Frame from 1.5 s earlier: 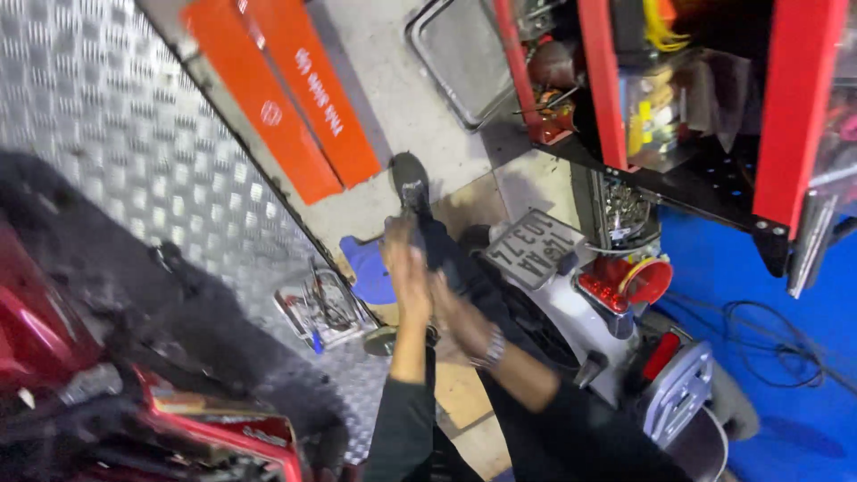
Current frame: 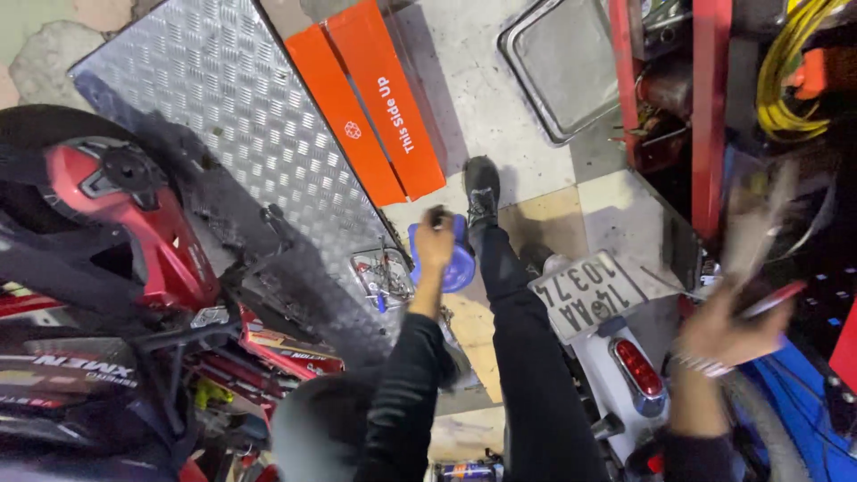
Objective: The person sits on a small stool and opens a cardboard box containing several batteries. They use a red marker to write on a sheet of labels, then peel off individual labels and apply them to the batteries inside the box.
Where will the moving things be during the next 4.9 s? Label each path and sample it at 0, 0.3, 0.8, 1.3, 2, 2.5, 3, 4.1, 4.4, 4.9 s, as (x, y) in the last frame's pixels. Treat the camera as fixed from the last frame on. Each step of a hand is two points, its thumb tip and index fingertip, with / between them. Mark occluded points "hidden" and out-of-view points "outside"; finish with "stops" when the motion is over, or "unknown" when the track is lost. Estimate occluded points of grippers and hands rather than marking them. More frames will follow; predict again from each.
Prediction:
orange cardboard battery box: (366, 107) (370, 106) (378, 95) (374, 100) (352, 102) (353, 99) (355, 103) (359, 87) stops
sheets of red-printed labels: (758, 225) (547, 183) (431, 52) (461, 58) (450, 74) (453, 80) (456, 83) (370, 141) (325, 138) (312, 139)
red marker: (771, 300) (594, 230) (468, 82) (470, 90) (454, 125) (458, 129) (461, 131) (399, 176) (363, 175) (352, 172)
red cable bunch with terminal boot: hidden hidden (384, 88) (384, 88) (384, 88) (375, 79) (385, 85) (320, 120) (300, 128) (270, 142)
bunch of thin red wires: hidden hidden (368, 83) (368, 83) (368, 83) (367, 74) (369, 74) (316, 128) (298, 125) (286, 140)
left hand: (452, 212)/(443, 208) (424, 179)/(399, 172) (432, 172)/(446, 157) (344, 144)/(340, 144) (404, 91)/(376, 92) (393, 101)/(378, 100) (384, 89)/(380, 99) (324, 165)/(315, 173) (309, 177)/(302, 179) (266, 161)/(268, 162)
right hand: (732, 275)/(761, 287) (571, 222)/(567, 234) (453, 74)/(462, 87) (464, 72)/(462, 75) (451, 107)/(446, 111) (453, 107)/(443, 111) (458, 111)/(442, 114) (373, 165)/(381, 180) (343, 168)/(352, 178) (335, 163)/(339, 177)

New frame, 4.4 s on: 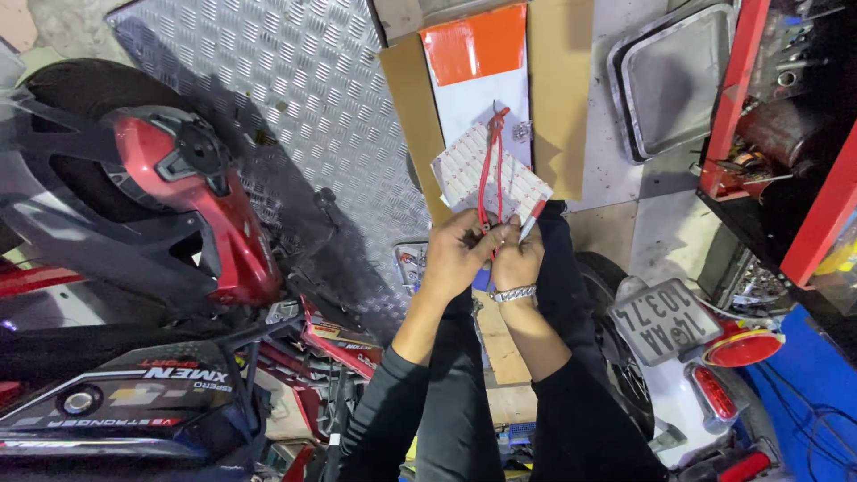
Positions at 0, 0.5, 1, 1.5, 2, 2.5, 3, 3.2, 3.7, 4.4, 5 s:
sheets of red-printed labels: (490, 177) (481, 179) (471, 182) (453, 178) (422, 207) (433, 199) (455, 181) (456, 191) (653, 383) outside outside
red marker: (530, 221) (525, 219) (517, 219) (503, 210) (473, 211) (474, 210) (497, 208) (499, 235) (703, 453) outside outside
red cable bunch with terminal boot: (487, 174) (459, 187) (472, 198) (452, 185) (421, 179) (447, 185) (467, 167) (460, 193) (683, 428) outside hidden
bunch of thin red wires: (499, 177) (496, 191) (506, 190) (429, 181) (403, 175) (368, 171) (285, 25) outside stops
left hand: (504, 231)/(491, 230) (465, 213)/(460, 210) (473, 218)/(475, 214) (451, 198)/(462, 203) (417, 192)/(423, 185) (357, 165)/(311, 144) (379, 172)/(374, 160) (474, 270)/(470, 262) outside outside unknown
right hand: (513, 213)/(509, 219) (510, 210)/(504, 220) (501, 218)/(496, 219) (485, 203)/(485, 215) (462, 226)/(457, 235) (465, 224)/(465, 236) (478, 215)/(475, 232) (481, 234)/(477, 249) (662, 454)/(640, 452) outside outside

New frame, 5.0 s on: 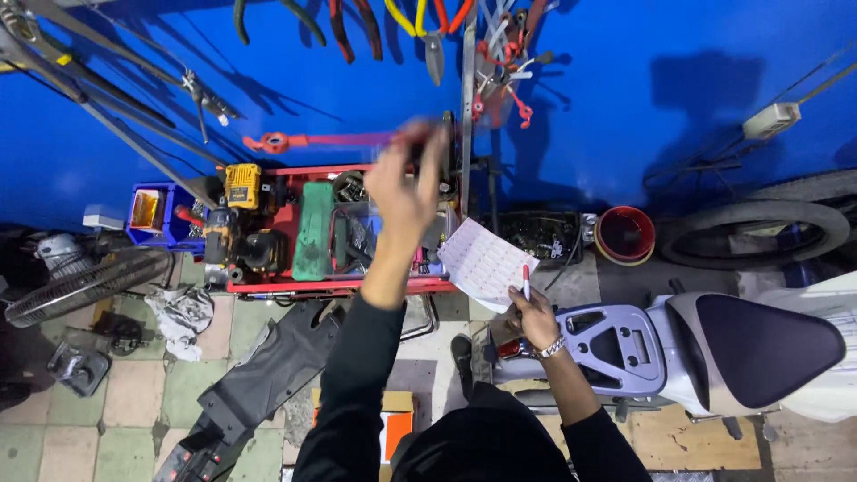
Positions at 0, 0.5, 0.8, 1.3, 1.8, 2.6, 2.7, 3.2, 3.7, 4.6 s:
sheets of red-printed labels: (486, 262) (494, 259) (497, 261) (459, 291) (338, 450) (373, 417) (358, 399) (315, 401) (319, 396) (334, 398)
red marker: (526, 283) (533, 278) (534, 279) (499, 297) (373, 423) (389, 398) (375, 384) (333, 392) (337, 392) (347, 387)
red cable bunch with terminal boot: (341, 139) (511, 89) (514, 90) (521, 94) hidden hidden hidden hidden hidden hidden
left hand: (455, 143)/(444, 135) (499, 62)/(491, 47) (505, 47)/(498, 53) (395, 212)/(392, 210) outside (375, 480)/outside (373, 459)/(374, 463) (383, 409)/(372, 406) (308, 441)/(300, 441) (426, 450)/(427, 443)
right hand: (509, 289)/(511, 298) (517, 284)/(528, 297) (519, 285)/(530, 298) (483, 313)/(490, 324) (369, 447)/(382, 444) (392, 419)/(400, 408) (380, 401)/(387, 392) (333, 405)/(338, 400) (337, 400)/(337, 396) (349, 395)/(349, 392)

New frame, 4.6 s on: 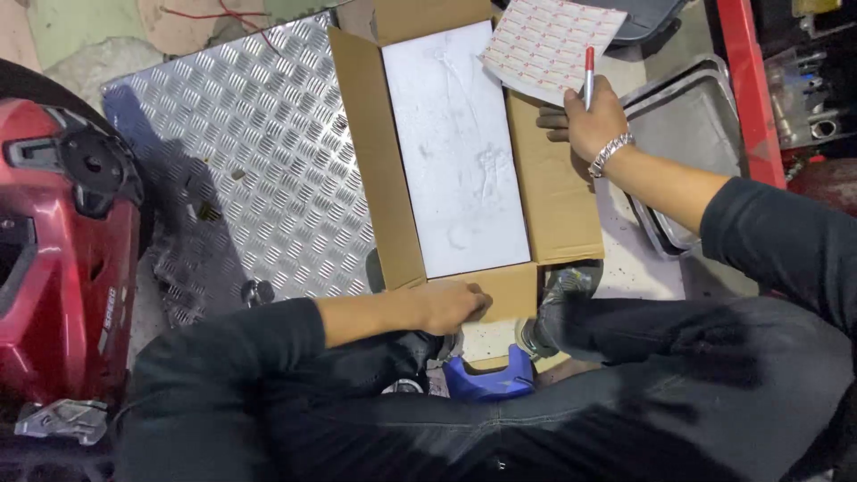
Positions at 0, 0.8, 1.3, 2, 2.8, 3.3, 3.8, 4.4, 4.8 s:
sheets of red-printed labels: (552, 47) (541, 45) (537, 57) (525, 56) (298, 162) (443, 103) (536, 156) (583, 146) (594, 30)
red marker: (588, 78) (599, 74) (591, 81) (597, 69) (329, 158) (531, 91) (601, 94) (644, 65) outside
white foam sheet: (455, 150) (453, 139) (241, 109) (340, 5) stops
small clear bag of screws: hidden hidden hidden (418, 155) (345, 257) (357, 204) outside outside hidden
left hand: (465, 311)/(475, 307) (519, 234)/(531, 230) (195, 160)/(243, 121) (412, 173)/(427, 153) (308, 261)/(301, 238) (375, 209)/(365, 209) outside outside outside
right hand: (566, 91)/(569, 87) (571, 87)/(573, 84) (568, 93)/(567, 86) (567, 82)/(567, 74) (311, 184)/(307, 162) (526, 119)/(524, 85) (596, 109)/(591, 100) (636, 74)/(645, 58) outside

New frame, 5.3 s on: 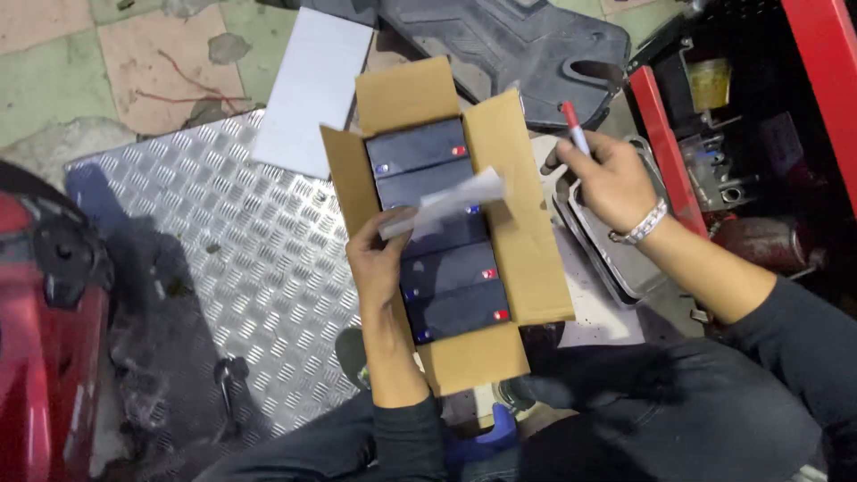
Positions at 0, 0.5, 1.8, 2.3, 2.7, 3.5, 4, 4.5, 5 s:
sheets of red-printed labels: (445, 202) (461, 269) (461, 269) (454, 264) (452, 255) (451, 254) (450, 251) (460, 253) (464, 237)
red marker: (574, 129) (530, 255) outside (473, 248) (477, 247) (485, 251) (479, 245) (512, 201) (524, 172)
left hand: (418, 226)/(411, 215) (438, 292)/(441, 269) (509, 220)/(508, 221) (445, 311)/(442, 261) (424, 288)/(429, 263) (423, 291)/(424, 267) (421, 291)/(425, 263) (404, 238)/(409, 236) (412, 234)/(409, 224)
right hand: (557, 150)/(565, 156) (505, 265)/(502, 267) outside (485, 283)/(461, 259) (486, 294)/(473, 267) (487, 291)/(483, 270) (496, 280)/(483, 269) (493, 231)/(488, 198) (497, 194)/(500, 175)

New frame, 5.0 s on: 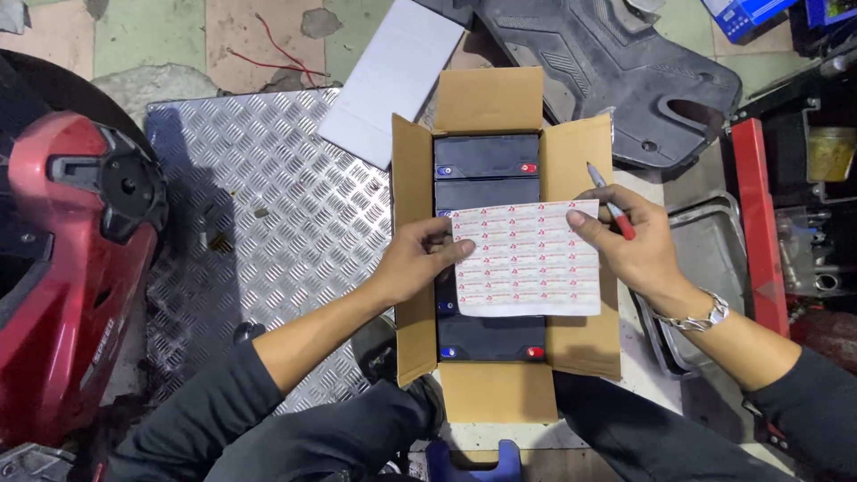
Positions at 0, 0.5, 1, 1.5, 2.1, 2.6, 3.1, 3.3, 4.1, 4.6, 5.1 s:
sheets of red-printed labels: (526, 258) (524, 220) (505, 320) (588, 286) (580, 280) (529, 281) (511, 189) (475, 194) (468, 213) (469, 225) (471, 225)
red marker: (611, 202) (634, 246) (608, 270) (663, 266) (613, 280) (600, 255) (571, 245) (577, 246) (531, 273) (528, 259) (526, 257)
left hand: (472, 244)/(470, 232) (454, 269)/(460, 261) (526, 301)/(521, 274) (555, 265)/(548, 252) (551, 257)/(555, 255) (510, 255)/(498, 223) (498, 234)/(499, 245) (500, 231)/(493, 248) (484, 221)/(474, 235) (483, 232)/(473, 247) (484, 234)/(474, 248)
right hand: (574, 220)/(582, 200) (600, 277)/(587, 268) (557, 289)/(554, 287) (635, 250)/(640, 220) (584, 249)/(583, 247) (557, 249)/(569, 236) (532, 234)/(551, 227) (548, 228)/(553, 219) (506, 247)/(509, 247) (501, 239)/(510, 244) (500, 236)/(510, 242)

